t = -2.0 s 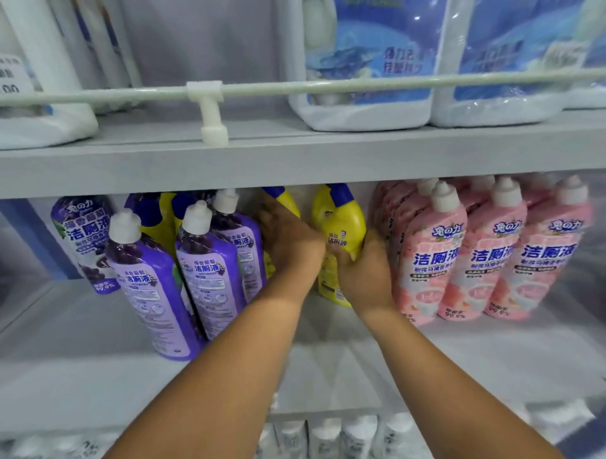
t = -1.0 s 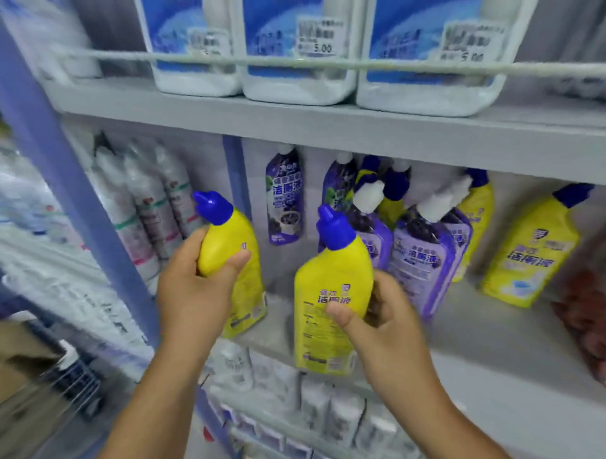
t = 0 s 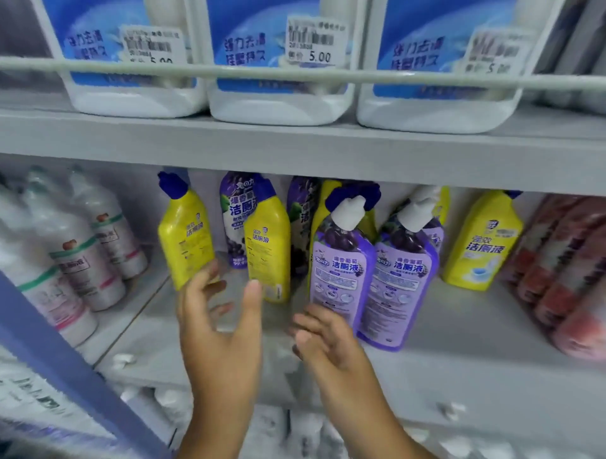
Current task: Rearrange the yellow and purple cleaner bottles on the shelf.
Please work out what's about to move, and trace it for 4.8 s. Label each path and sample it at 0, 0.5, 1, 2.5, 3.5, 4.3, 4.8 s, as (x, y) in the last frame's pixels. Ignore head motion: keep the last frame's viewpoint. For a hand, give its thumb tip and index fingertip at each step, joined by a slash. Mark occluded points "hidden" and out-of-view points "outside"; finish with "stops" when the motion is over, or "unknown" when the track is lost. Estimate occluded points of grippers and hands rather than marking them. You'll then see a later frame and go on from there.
yellow cleaner bottle with blue cap: (441, 206) (441, 206) (428, 223) (165, 268) (188, 278) stops
yellow cleaner bottle with blue cap: (484, 241) (484, 241) (486, 234) (239, 271) (245, 262) stops
purple cleaner bottle with white cap: (398, 279) (398, 279) (398, 279) (398, 279) (398, 279) (411, 274) (437, 268)
purple cleaner bottle with white cap: (428, 232) (428, 232) (428, 232) (428, 232) (428, 232) (453, 264) (508, 273)
left hand: (252, 285)/(221, 262) (518, 273)/(506, 251) (442, 220)/(414, 211) (168, 266)/(152, 266) (354, 308)/(319, 273) (445, 309)/(385, 268) (444, 280)/(419, 266)
right hand: (293, 339)/(301, 311) (513, 259)/(522, 247) (470, 229)/(495, 217) (235, 281)/(244, 262) (446, 310)/(434, 293) (432, 284)/(440, 260) (467, 278)/(500, 266)

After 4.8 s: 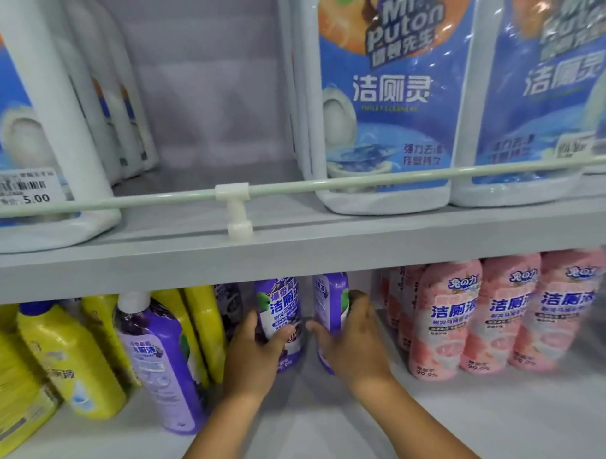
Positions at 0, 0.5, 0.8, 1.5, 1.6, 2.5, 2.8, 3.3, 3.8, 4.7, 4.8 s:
purple cleaner bottle with white cap: (159, 364) (159, 364) (159, 364) (159, 364) (159, 364) (140, 369) (145, 364) (133, 372) (273, 339) (290, 293) (293, 292)
purple cleaner bottle with white cap: (279, 317) (290, 308) (291, 301) (291, 288) (291, 287) (272, 263) stops
purple cleaner bottle with white cap: (331, 312) (342, 311) (344, 304) (334, 284) (335, 284) (314, 257) stops
purple cleaner bottle with white cap: (228, 308) (228, 308) (228, 308) (228, 308) (228, 308) (228, 308) (118, 298) (131, 320) (310, 333) (339, 296) (339, 295)
left hand: (291, 327)/(273, 316) (290, 311)/(282, 297) (298, 307)/(283, 290) (290, 295)/(282, 275) (293, 293)/(280, 274) (177, 382)/(137, 341) (169, 407)/(152, 374) (156, 415)/(141, 377) (271, 389)/(263, 357) (289, 322)/(282, 312) (292, 320)/(284, 307)
right hand: (310, 322)/(341, 302) (310, 324)/(351, 285) (331, 323)/(347, 290) (319, 297)/(345, 271) (319, 299)/(345, 271) (213, 278)/(238, 259) (200, 281)/(228, 256) (216, 281)/(238, 262) (331, 316)/(343, 292) (340, 316)/(344, 283) (341, 314)/(344, 279)

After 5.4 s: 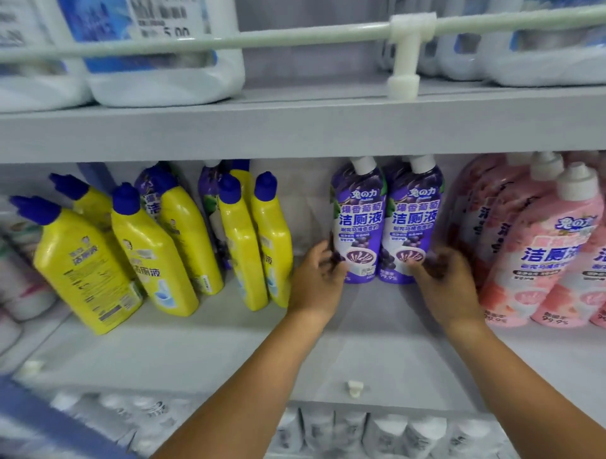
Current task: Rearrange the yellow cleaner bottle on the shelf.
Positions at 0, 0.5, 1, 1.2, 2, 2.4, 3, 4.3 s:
yellow cleaner bottle with blue cap: (189, 235) (189, 235) (189, 235) (189, 235) (189, 235) (189, 235) (189, 235) (188, 198)
yellow cleaner bottle with blue cap: (242, 246) (240, 242) (90, 289) (80, 293) (101, 284) (101, 284) (93, 276) (93, 276)
yellow cleaner bottle with blue cap: (274, 241) (273, 241) (188, 266) (173, 270) (165, 270) (165, 270) (178, 259) (252, 227)
purple cleaner bottle with white cap: (359, 223) (325, 218) stops
purple cleaner bottle with white cap: (410, 222) (389, 216) stops
purple cleaner bottle with white cap: (213, 208) (213, 208) (213, 208) (213, 208) (211, 220) (211, 213) (325, 262) (314, 263)
left hand: (346, 264)/(338, 245) (265, 250)/(223, 203) (127, 297)/(67, 260) (118, 298)/(61, 267) (139, 295)/(78, 262) (136, 297)/(79, 260) (219, 294)/(174, 274) (202, 205)/(152, 181)
right hand: (406, 263)/(419, 257) (258, 250)/(266, 235) (180, 272)/(188, 258) (158, 279)/(172, 257) (187, 165)/(193, 181) (207, 160)/(218, 174) (327, 207)/(330, 196) (304, 214)/(305, 194)

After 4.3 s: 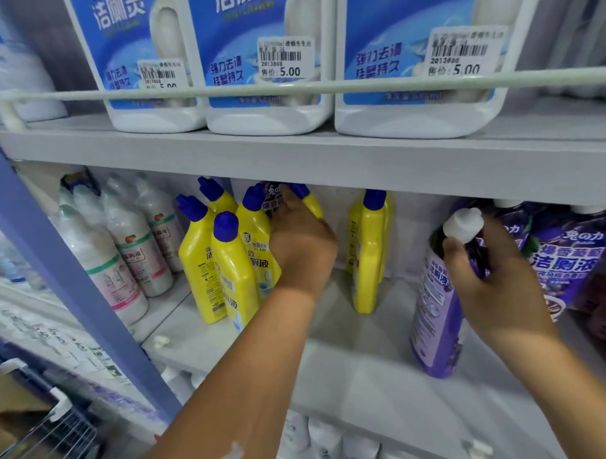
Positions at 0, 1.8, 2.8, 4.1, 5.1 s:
yellow cleaner bottle with blue cap: (309, 210) (345, 247) stops
purple cleaner bottle with white cap: (447, 298) (455, 297) outside (570, 283) (555, 284)
purple cleaner bottle with white cap: (272, 197) (311, 253) (475, 309) (489, 271) (486, 272)
left hand: (320, 218)/(279, 191) (325, 195)/(319, 193) (493, 269)/(487, 238) (485, 308)/(464, 278) (446, 229)/(487, 252)
right hand: (446, 244)/(447, 223) (450, 239)/(447, 223) outside (539, 321)/(566, 297) (595, 257)/(533, 262)

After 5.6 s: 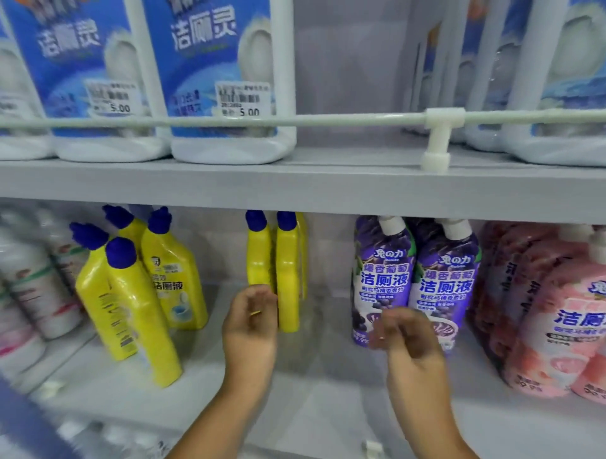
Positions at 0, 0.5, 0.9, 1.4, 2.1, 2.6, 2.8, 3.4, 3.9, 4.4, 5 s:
yellow cleaner bottle with blue cap: (260, 260) (254, 271) (209, 311) (198, 325) (207, 324) (240, 295) (244, 281) (247, 274) (253, 270) (253, 262) (270, 253)
yellow cleaner bottle with blue cap: (289, 273) (285, 273) (331, 317) (422, 334) stops
yellow cleaner bottle with blue cap: (302, 251) (302, 251) (302, 251) (302, 251) (286, 251) (307, 266) (307, 274) (296, 274) (300, 274) (304, 259) (299, 253)
left hand: (275, 299)/(271, 295) (261, 292)/(254, 286) (222, 348)/(204, 319) (211, 365)/(202, 335) (205, 374)/(199, 335) (232, 336)/(217, 314) (239, 316)/(229, 307) (246, 304)/(234, 293) (264, 288)/(250, 272) (271, 295)/(245, 278) (271, 280)/(263, 271)
right hand: (377, 322)/(381, 325) (275, 286)/(274, 281) (313, 335)/(328, 318) (395, 355)/(410, 342) (269, 254)/(290, 247) (288, 301)/(313, 274) (288, 305)/(318, 269) (267, 303)/(313, 278) (274, 299)/(317, 281) (285, 284)/(317, 273) (289, 278)/(317, 267)

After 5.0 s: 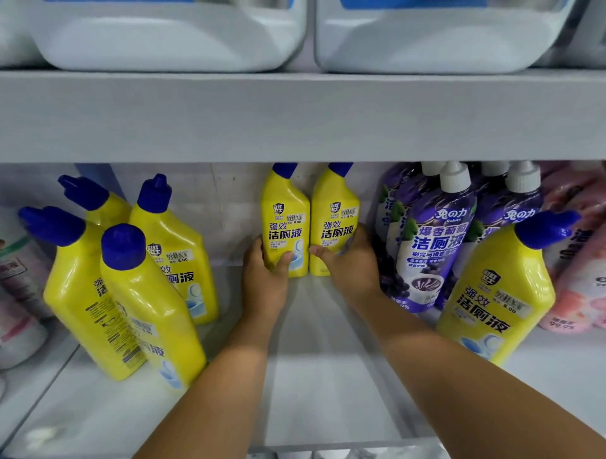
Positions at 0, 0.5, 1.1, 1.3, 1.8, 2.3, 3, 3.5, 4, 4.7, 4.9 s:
yellow cleaner bottle with blue cap: (285, 222) (288, 221) (297, 192) stops
yellow cleaner bottle with blue cap: (88, 298) (88, 298) (88, 298) (88, 298) (88, 298) (88, 298) (88, 298) (88, 298) (97, 290) (259, 278) (279, 279)
yellow cleaner bottle with blue cap: (176, 254) (176, 254) (164, 229) (190, 253) (331, 254) (339, 249) (337, 235) (337, 231) (332, 226) stops
yellow cleaner bottle with blue cap: (152, 308) (152, 308) (156, 319) (164, 310) (235, 286) (262, 256) (282, 237) (286, 230) (289, 226) stops
yellow cleaner bottle with blue cap: (499, 292) (499, 292) (499, 292) (499, 292) (499, 292) (499, 292) (499, 292) (499, 292) (490, 296) (369, 270) (360, 268)
yellow cleaner bottle with blue cap: (333, 221) (333, 219) (312, 198) stops
left hand: (290, 253)/(277, 244) (289, 258)/(261, 244) (174, 373)/(127, 324) (200, 374)/(143, 313) (272, 346)/(220, 309) (280, 307)/(257, 280) (292, 277)/(271, 251) (290, 279)/(270, 253) (131, 326)/(87, 307) (286, 316)/(243, 292) (301, 325)/(257, 267)
right hand: (312, 249)/(340, 234) (313, 255)/(344, 242) (178, 289)/(185, 262) (201, 287)/(204, 267) (339, 279)/(337, 258) (336, 284)/(355, 264) (347, 263)/(354, 239) (341, 264)/(348, 248) (489, 304)/(522, 285) (362, 294)/(371, 271) (354, 290)/(363, 267)

